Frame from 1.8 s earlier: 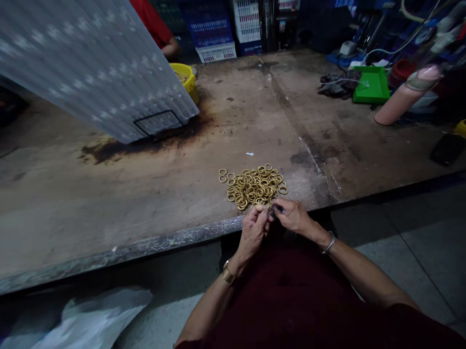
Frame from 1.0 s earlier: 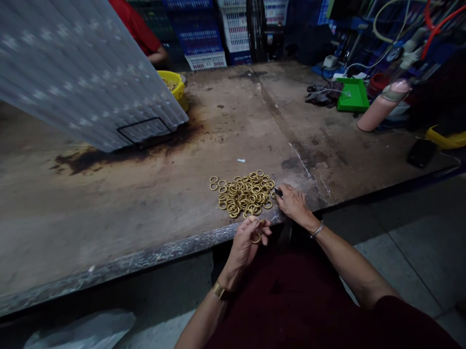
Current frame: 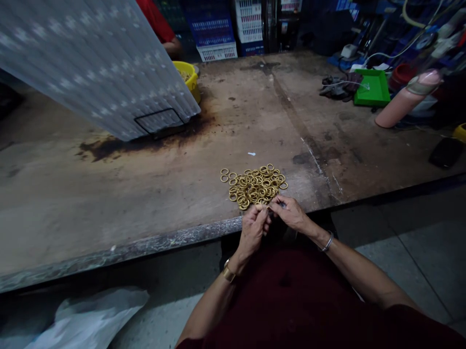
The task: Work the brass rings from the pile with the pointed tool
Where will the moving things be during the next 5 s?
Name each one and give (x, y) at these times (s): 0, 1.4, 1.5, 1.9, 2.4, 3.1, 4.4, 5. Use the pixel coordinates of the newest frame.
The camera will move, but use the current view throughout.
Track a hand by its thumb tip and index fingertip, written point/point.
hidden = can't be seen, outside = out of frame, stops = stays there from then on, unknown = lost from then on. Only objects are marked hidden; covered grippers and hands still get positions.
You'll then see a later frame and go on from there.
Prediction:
black-handled pointed tool: (280, 204) (277, 205) (282, 200) (286, 181) (284, 199) (280, 198) (282, 206) (287, 197)
small bunch of brass rings: (264, 219) (266, 224) (268, 225) (263, 228) (263, 222) (254, 220) (261, 226) (261, 235)
left hand: (267, 208)/(268, 213) (270, 214)/(269, 221) (271, 217)/(272, 223) (267, 215)/(268, 212) (266, 207)/(266, 205) (263, 212)/(263, 202) (266, 213)/(264, 215) (265, 219)/(265, 223)
right hand: (269, 203)/(273, 211) (279, 213)/(273, 210) (282, 205)/(278, 200) (285, 184)/(286, 181) (278, 198)/(276, 198) (270, 205)/(271, 207) (271, 204)/(271, 210) (286, 201)/(282, 198)

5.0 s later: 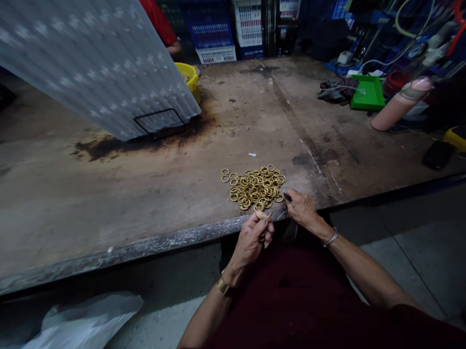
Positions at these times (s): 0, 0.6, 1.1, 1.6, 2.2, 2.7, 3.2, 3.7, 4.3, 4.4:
black-handled pointed tool: (288, 197) (286, 194) (284, 196) (282, 200) (273, 212) (281, 191) (286, 188) (279, 205) (280, 203) (281, 200)
small bunch of brass rings: (263, 234) (262, 224) (259, 218) (263, 223) (263, 222) (261, 229) (261, 225) stops
left hand: (267, 218)/(267, 222) (267, 213)/(265, 215) (271, 213)/(272, 208) (268, 210)/(268, 217) (267, 210)/(267, 216) (265, 213)/(264, 219) (266, 212)/(264, 217) (266, 207)/(266, 209) (268, 209)/(268, 216) (267, 209)/(268, 215)
right hand: (286, 201)/(283, 199) (282, 197)/(281, 197) (272, 204)/(272, 205) (269, 203)/(272, 209) (276, 215)/(271, 214) (279, 192)/(278, 188) (286, 192)/(283, 187) (271, 206)/(269, 207) (267, 204)/(270, 210) (268, 202)/(271, 209)

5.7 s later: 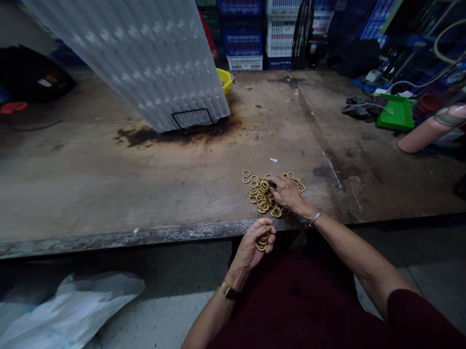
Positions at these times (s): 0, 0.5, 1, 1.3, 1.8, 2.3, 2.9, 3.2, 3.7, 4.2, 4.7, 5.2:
black-handled pointed tool: (272, 184) (249, 166) (248, 175) (263, 202) (287, 212) (305, 218) (297, 216) (287, 207) (292, 204) (304, 209) (307, 208) (304, 215)
small bunch of brass rings: (262, 241) (241, 237) (236, 217) (246, 219) (271, 231) (286, 240) (289, 249) (282, 246) (277, 239) (277, 222) (279, 226) (287, 231)
brass ring: (247, 174) (248, 178) (248, 182) (254, 208) (276, 217) (292, 224) (300, 233) hidden hidden hidden hidden hidden
left hand: (269, 227)/(270, 223) (245, 220)/(245, 225) (236, 200)/(237, 200) (250, 204)/(252, 211) (278, 220)/(278, 222) (292, 227)/(289, 231) (298, 235)/(294, 240) (289, 229)/(285, 235) (284, 223)/(279, 229) (291, 215)/(287, 209) (292, 221)/(291, 215) (296, 219)/(291, 224)
right hand: (272, 187)/(268, 182) (246, 172)/(247, 168) (245, 180)/(244, 178) (256, 205)/(256, 206) (277, 213)/(281, 220) (296, 216)/(294, 222) (301, 222)/(295, 219) (286, 211)/(286, 207) (293, 208)/(290, 204) (295, 209)/(295, 209) (296, 214)/(295, 213) (292, 215)/(292, 219)

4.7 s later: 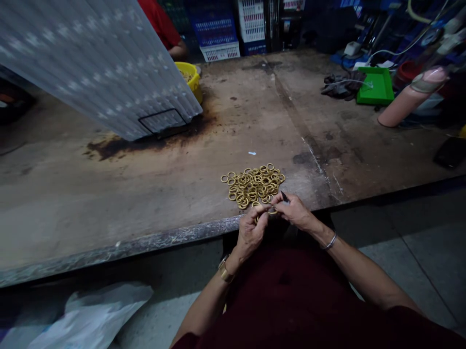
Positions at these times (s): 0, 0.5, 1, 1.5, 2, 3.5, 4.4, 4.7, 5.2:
black-handled pointed tool: (285, 198) (283, 206) (279, 210) (276, 213) (272, 195) (280, 207) (277, 202) (270, 198) (274, 196)
small bunch of brass rings: (256, 220) (265, 224) (266, 225) (265, 226) hidden hidden hidden hidden hidden
second bunch of brass rings: hidden hidden hidden hidden hidden (267, 212) (274, 220) (263, 225) (257, 224)
left hand: (268, 213)/(269, 208) (272, 211)/(270, 217) (271, 211)/(268, 216) (271, 216)/(270, 222) (279, 230)/(277, 238) (269, 210)/(270, 215) (274, 222)/(272, 228) (266, 221)/(264, 227) (260, 214)/(259, 221)
right hand: (274, 206)/(274, 205) (270, 207)/(272, 211) (277, 210)/(274, 213) (281, 215)/(274, 214) (273, 199)/(273, 195) (268, 206)/(272, 213) (281, 208)/(276, 204) (269, 202)/(270, 197) (274, 201)/(275, 195)

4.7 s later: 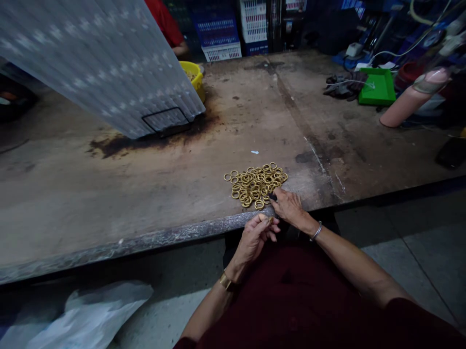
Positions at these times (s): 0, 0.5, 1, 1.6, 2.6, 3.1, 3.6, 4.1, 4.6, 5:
black-handled pointed tool: (273, 197) (277, 195) (282, 203) (283, 202) (262, 203) (270, 200) (272, 199) (273, 203) (267, 210) (276, 201)
second bunch of brass rings: (267, 223) (261, 221) (258, 214) (266, 220) (244, 225) (243, 215) (250, 216) (256, 219) (255, 219) (259, 225)
left hand: (271, 219)/(268, 225) (264, 212)/(262, 218) (271, 205)/(269, 212) (271, 208)/(270, 212) (244, 219)/(248, 217) (253, 206)/(253, 206) (259, 207)/(259, 208) (261, 208)/(261, 213) (260, 207)/(260, 212) (262, 216)/(262, 221)
right hand: (272, 200)/(273, 196) (277, 200)/(277, 194) (273, 203)/(273, 204) (275, 200)/(274, 207) (262, 207)/(260, 201) (267, 202)/(264, 202) (262, 200)/(266, 209) (262, 202)/(265, 208) (269, 214)/(265, 214) (278, 207)/(273, 203)

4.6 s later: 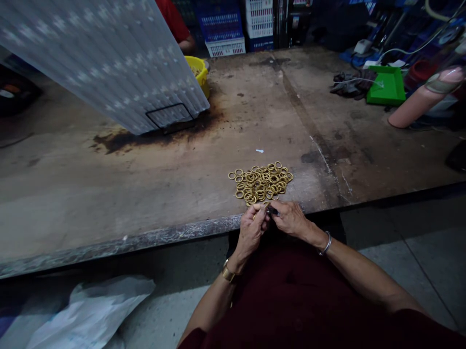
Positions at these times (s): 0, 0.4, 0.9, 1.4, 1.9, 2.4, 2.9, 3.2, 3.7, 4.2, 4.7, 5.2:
black-handled pointed tool: (272, 210) (281, 201) (268, 203) (273, 210) (280, 205) (278, 208) (272, 213) (285, 198) (282, 159) (281, 158) (283, 173) (280, 181)
second bunch of brass rings: (261, 219) (265, 226) (250, 231) (260, 223) (262, 221) (263, 221) (264, 221) (270, 226) (255, 217) (256, 215) (254, 196) (255, 202)
brass ring: hidden (267, 205) (266, 207) (266, 212) (268, 210) (269, 209) (268, 212) (275, 215) hidden hidden hidden hidden
brass ring: hidden hidden hidden hidden hidden hidden hidden hidden hidden hidden (272, 182) (267, 192)
left hand: (266, 208)/(266, 212) (268, 216)/(268, 221) (252, 218)/(255, 215) (265, 209)/(264, 212) (270, 210)/(269, 214) (268, 210)/(267, 215) (268, 211)/(267, 219) (273, 218)/(272, 224) (257, 203)/(261, 207) (262, 200)/(260, 207) (266, 191)/(263, 181) (268, 197)/(270, 192)
right hand: (274, 214)/(270, 214) (283, 207)/(278, 203) (270, 208)/(269, 202) (271, 210)/(270, 209) (270, 204)/(273, 211) (273, 209)/(273, 214) (277, 217)/(271, 214) (285, 201)/(281, 196) (281, 164)/(280, 162) (282, 163)/(280, 163) (275, 180)/(274, 182) (269, 188)/(271, 191)

